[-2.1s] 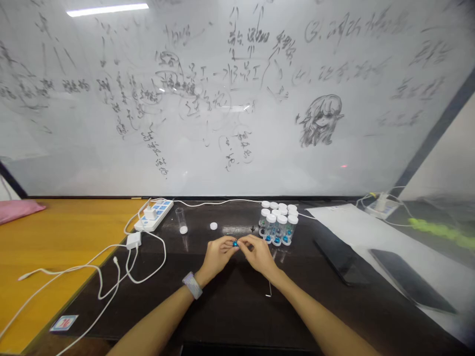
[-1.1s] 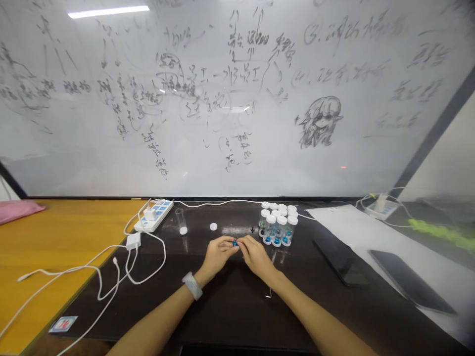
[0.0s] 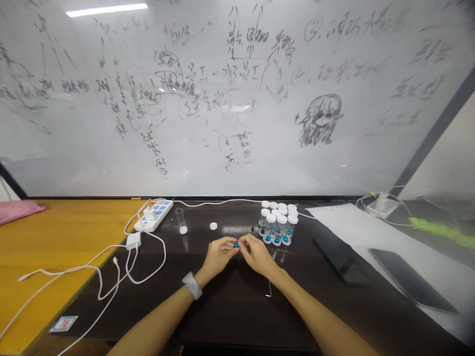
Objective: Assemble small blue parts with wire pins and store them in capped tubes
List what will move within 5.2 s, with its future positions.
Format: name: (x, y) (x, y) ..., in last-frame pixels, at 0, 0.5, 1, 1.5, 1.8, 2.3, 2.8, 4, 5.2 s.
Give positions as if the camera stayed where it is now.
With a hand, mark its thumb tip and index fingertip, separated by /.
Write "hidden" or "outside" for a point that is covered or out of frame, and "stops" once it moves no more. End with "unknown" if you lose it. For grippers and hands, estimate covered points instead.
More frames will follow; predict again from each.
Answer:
small metal hex key: (270, 290) (270, 290) (270, 290) (270, 290) (270, 290) (270, 290) (270, 290) (270, 290) (260, 281)
right hand: (241, 243)/(239, 246) (242, 243)/(239, 247) (240, 244)/(237, 248) (239, 242)/(238, 244) (239, 242)/(238, 245) (239, 242)/(239, 245) (239, 242)/(239, 245) (240, 244)/(237, 248) (269, 277)/(265, 285)

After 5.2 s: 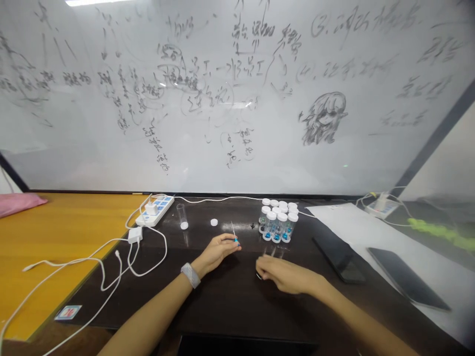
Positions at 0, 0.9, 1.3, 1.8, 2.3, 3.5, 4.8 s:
small metal hex key: (259, 276) (241, 236) (241, 238) (240, 241) stops
right hand: (268, 273)/(264, 280) (243, 233)/(242, 231) (242, 235)/(241, 234) (244, 242)/(244, 244) (244, 241)/(243, 245) (241, 244)/(241, 249) (243, 243)/(238, 244)

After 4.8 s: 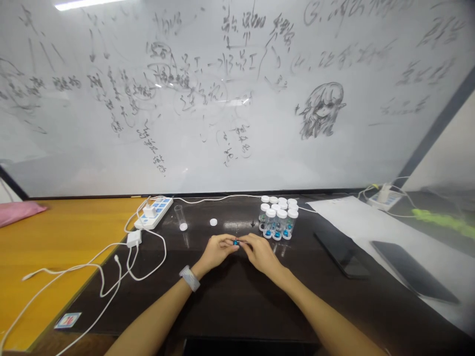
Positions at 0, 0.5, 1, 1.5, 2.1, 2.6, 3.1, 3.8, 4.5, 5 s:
blue part with wire pin: (236, 242) (236, 243) (236, 243) (235, 243) (235, 243) (235, 243) (235, 246) (224, 237) (223, 234) (225, 233)
small black part: (252, 223) (252, 223) (252, 223) (252, 223) (252, 223) (252, 223) (252, 223) (252, 223) (248, 229) (244, 234)
left hand: (240, 248)/(238, 241) (240, 247)/(238, 241) (240, 249)/(239, 242) (239, 247)/(237, 241) (240, 247)/(238, 242) (239, 248)/(238, 242) (239, 250)/(239, 244) (230, 237)/(224, 235) (228, 236)/(226, 232) (226, 235)/(226, 229)
right hand: (242, 243)/(237, 243) (242, 241)/(241, 246) (242, 243)/(242, 246) (242, 244)/(238, 245) (241, 244)/(240, 248) (242, 244)/(240, 249) (243, 245)/(240, 250) (241, 245)/(241, 246) (249, 229)/(246, 230) (248, 235)/(243, 237)

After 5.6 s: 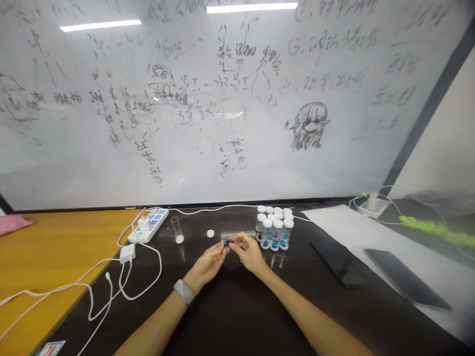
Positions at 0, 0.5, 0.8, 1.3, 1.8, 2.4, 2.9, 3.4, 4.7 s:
right hand: (231, 244)/(233, 241) (233, 245)/(233, 248) (232, 244)/(230, 238) (234, 242)/(234, 254) (235, 244)/(234, 253) (235, 247)/(234, 247) (234, 248)/(234, 244) (237, 245)/(235, 250) (236, 246)/(234, 249)

